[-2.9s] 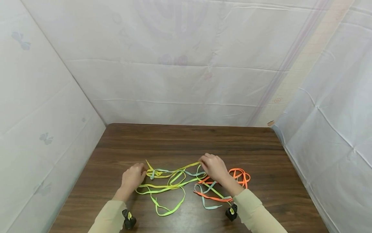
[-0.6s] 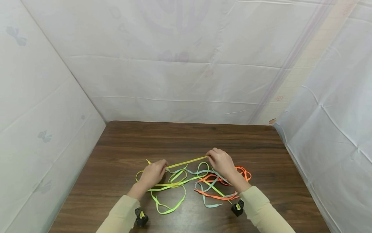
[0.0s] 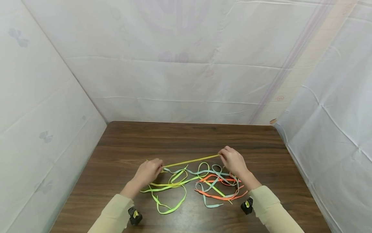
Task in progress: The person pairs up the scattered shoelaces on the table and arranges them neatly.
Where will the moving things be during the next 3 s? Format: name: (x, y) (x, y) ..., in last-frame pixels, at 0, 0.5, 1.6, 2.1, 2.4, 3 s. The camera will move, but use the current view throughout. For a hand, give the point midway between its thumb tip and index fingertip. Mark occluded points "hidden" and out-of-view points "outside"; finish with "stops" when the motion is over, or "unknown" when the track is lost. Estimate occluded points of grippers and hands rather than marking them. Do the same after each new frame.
yellow shoelace: hidden (189, 158) (189, 158) (189, 159) (190, 157) (192, 148)

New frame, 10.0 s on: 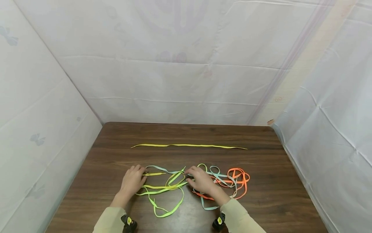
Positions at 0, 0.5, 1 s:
right hand: (180, 178) (172, 185) (173, 185)

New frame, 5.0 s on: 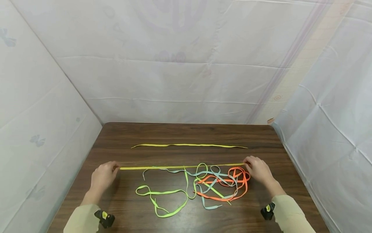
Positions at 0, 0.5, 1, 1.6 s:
yellow shoelace: (182, 166) (185, 163) (187, 155) (188, 148)
left hand: (113, 169) (115, 164) (118, 155) (121, 146)
right hand: (240, 165) (244, 162) (245, 154) (243, 145)

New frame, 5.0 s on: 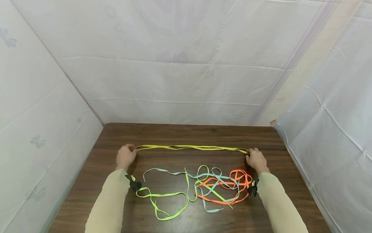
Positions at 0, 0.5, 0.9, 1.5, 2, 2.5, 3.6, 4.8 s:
light blue shoelace: (204, 174) (204, 174) (204, 174) (204, 174) (204, 174) (204, 174) (199, 175) (194, 176)
left hand: (129, 148) (131, 150) (138, 158) (143, 170) (142, 175) (141, 174) (133, 172) (122, 170)
right hand: (243, 154) (241, 157) (237, 159) (227, 164) (219, 170) (215, 173) (198, 176) (203, 179)

